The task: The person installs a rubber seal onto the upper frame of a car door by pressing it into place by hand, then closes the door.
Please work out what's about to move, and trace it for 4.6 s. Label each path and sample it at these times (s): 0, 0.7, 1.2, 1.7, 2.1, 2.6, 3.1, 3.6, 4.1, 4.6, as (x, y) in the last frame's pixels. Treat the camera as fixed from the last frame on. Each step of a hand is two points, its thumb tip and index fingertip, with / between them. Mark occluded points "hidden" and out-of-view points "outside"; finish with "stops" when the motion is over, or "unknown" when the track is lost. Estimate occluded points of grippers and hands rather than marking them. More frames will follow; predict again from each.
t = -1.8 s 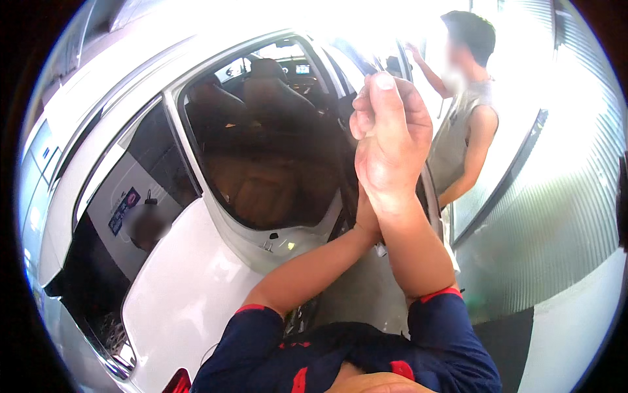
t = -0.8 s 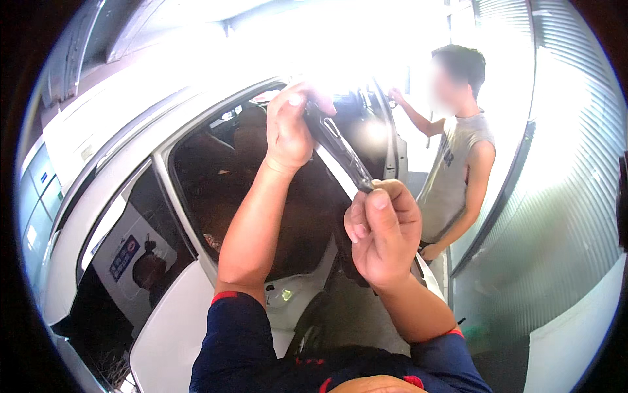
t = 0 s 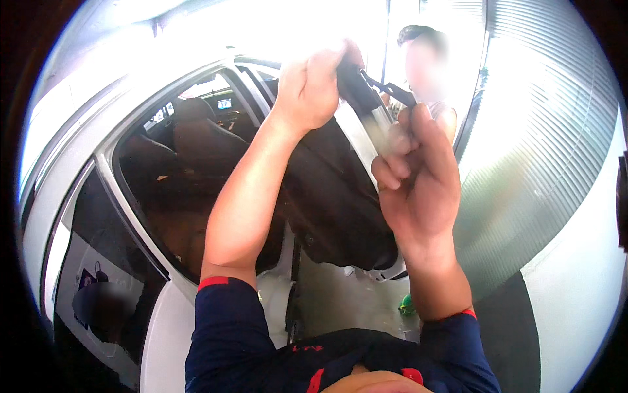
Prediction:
black rubber door seal: (389, 88) (388, 84) (381, 79) (380, 78) (381, 78) (380, 77) (382, 79) (381, 76) stops
left hand: (335, 46)/(356, 62) (362, 60)/(355, 64) (347, 62)/(358, 61) (351, 62)/(374, 49) (353, 62)/(372, 61) (352, 63)/(369, 63) (353, 64)/(369, 61) (351, 64)/(369, 55) (351, 64)/(361, 52) (350, 63)/(357, 50)
right hand: (426, 112)/(417, 114) (422, 103)/(399, 111) (411, 93)/(391, 96) (409, 87)/(396, 118) (407, 85)/(396, 108) (405, 84)/(396, 110) (391, 96)/(406, 107) (389, 91)/(390, 66) (396, 93)/(391, 74) (399, 96)/(397, 86)

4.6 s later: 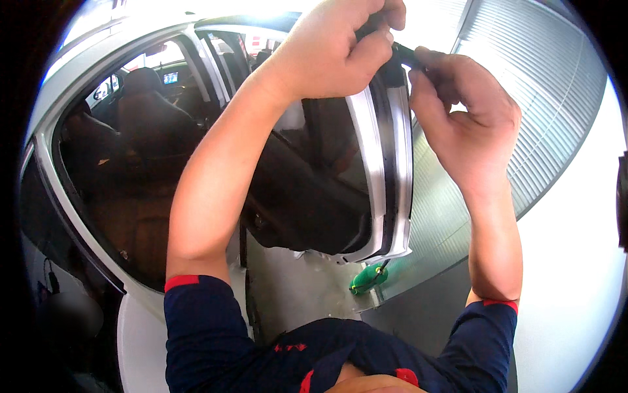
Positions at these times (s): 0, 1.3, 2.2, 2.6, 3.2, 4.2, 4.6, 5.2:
black rubber door seal: (404, 55) (411, 66) (402, 54) (398, 54) (399, 54) (393, 56) (388, 56) (380, 54)
white car door: (334, 155) (331, 154) (329, 152) (329, 151) (330, 146) (339, 149) (351, 147) (359, 157)
left hand: (374, 33)/(386, 23) (401, 48)/(377, 36) (386, 50)/(377, 37) (383, 49)/(374, 37) (379, 48)/(374, 40) (377, 45)/(385, 39) (379, 19)/(395, 17) outside
right hand: (423, 80)/(427, 70) (414, 84)/(419, 57) (414, 72)/(415, 56) (409, 69)/(408, 56) (409, 60)/(406, 54) (402, 58)/(398, 52) (400, 60)/(396, 55) (388, 84)/(399, 66)

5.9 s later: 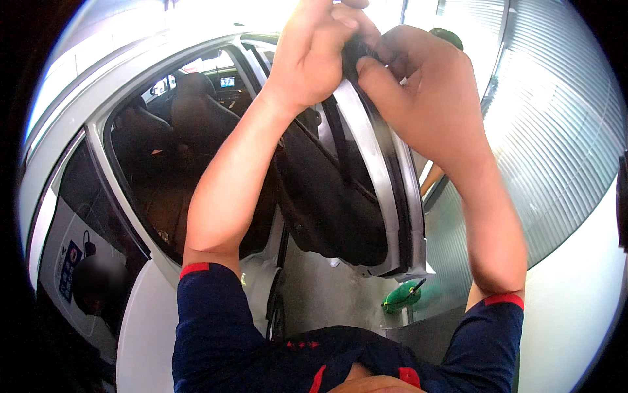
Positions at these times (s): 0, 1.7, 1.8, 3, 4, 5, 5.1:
black rubber door seal: (355, 53) (368, 68) (367, 69) (360, 69) (365, 68) (361, 71) (367, 69)
white car door: (353, 165) (355, 161) (355, 161) (359, 166) (368, 173) stops
left hand: (346, 16)/(357, 10) (356, 69)/(365, 47) (356, 70)/(365, 47) (348, 70)/(356, 48) (350, 64)/(361, 48) (346, 63)/(355, 45) (347, 60)/(355, 43)
right hand: (364, 69)/(384, 60) (378, 61)/(383, 69) (378, 62)/(382, 69) (378, 57)/(393, 75) (389, 52)/(400, 74) (382, 50)/(401, 71) (388, 50)/(410, 77)

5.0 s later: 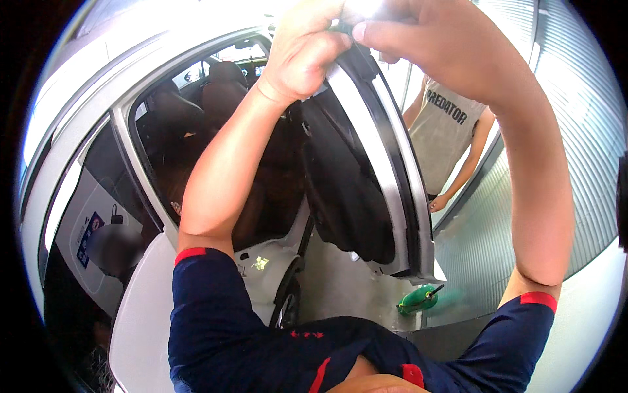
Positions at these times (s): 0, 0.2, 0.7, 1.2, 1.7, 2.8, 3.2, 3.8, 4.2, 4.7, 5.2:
left hand: (341, 44)/(353, 27) (342, 42)/(354, 25) (341, 43)/(352, 29) (341, 42)/(354, 32) (349, 32)/(361, 31) (314, 12)/(352, 9) (323, 20)/(355, 19) (327, 7)/(350, 31) stops
right hand: (368, 27)/(399, 50) (375, 26)/(408, 56) (364, 26)/(407, 53) (365, 35)/(393, 54) (365, 20)/(393, 51) (360, 27)/(391, 50) (380, 20)/outside (373, 33)/(384, 13) (373, 28)/(384, 24) (368, 43)/(377, 20) (374, 38)/(383, 19)

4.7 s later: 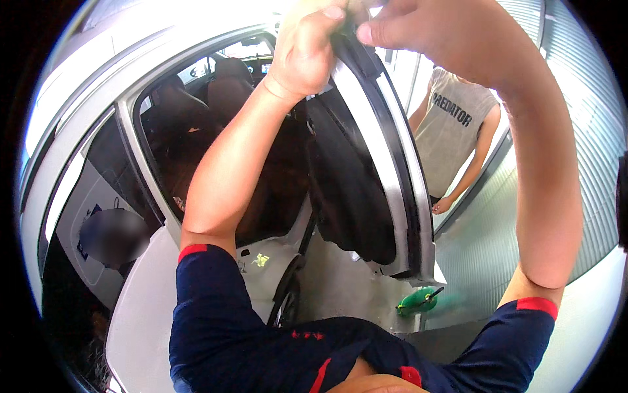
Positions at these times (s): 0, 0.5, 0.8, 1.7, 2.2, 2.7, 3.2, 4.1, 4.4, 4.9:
black rubber door seal: (354, 46) (352, 47) (356, 48) (356, 39) (353, 38) (349, 34) (360, 44) stops
white car door: (367, 161) (364, 161) (366, 161) (361, 159) (354, 159) (354, 158) (358, 159) (362, 164) stops
left hand: (331, 2)/(350, 28) (329, 2)/(353, 29) (337, 1)/(353, 26) (342, 12)/(369, 30) (339, 4)/(372, 30) (340, 3)/(373, 30) (343, 6)/(364, 23) outside/(360, 27) stops
right hand: (371, 40)/(381, 18) (377, 35)/(387, 17) (366, 28)/(388, 14) (359, 57)/(383, 40) (361, 52)/(386, 40) (357, 50)/(386, 39) (370, 38)/(385, 35) (376, 40)/(409, 64) (380, 46)/(401, 63) (382, 43)/(396, 53)

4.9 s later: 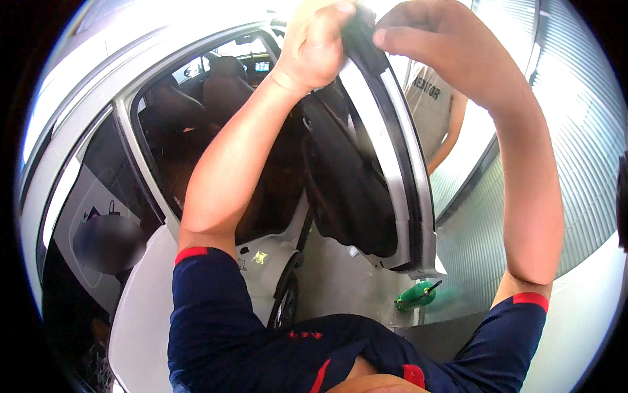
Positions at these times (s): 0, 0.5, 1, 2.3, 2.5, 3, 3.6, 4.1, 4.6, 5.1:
black rubber door seal: (363, 40) (366, 41) (361, 42) (363, 40) (350, 38) (357, 36) (367, 42) (371, 48) (315, 33) (303, 28)
white car door: (367, 157) (374, 158) (376, 160) (386, 161) (378, 158) (393, 153) (391, 157) (399, 159) (381, 158) (370, 160)
left hand: outside/(365, 22) outside/(365, 24) outside/(360, 23) outside/(356, 26) (320, 6)/(347, 13) (332, 10)/(361, 20) outside/(351, 27) outside/(346, 9) (282, 1)/outside (241, 1)/outside
right hand: (390, 39)/(401, 50) (392, 39)/(400, 52) (389, 41)/(394, 48) (396, 34)/(403, 47) (424, 23)/(411, 20) (437, 37)/(421, 3) (425, 22)/(406, 16) (416, 37)/(405, 14) (364, 22)/(355, 13) (361, 26)/(352, 15)

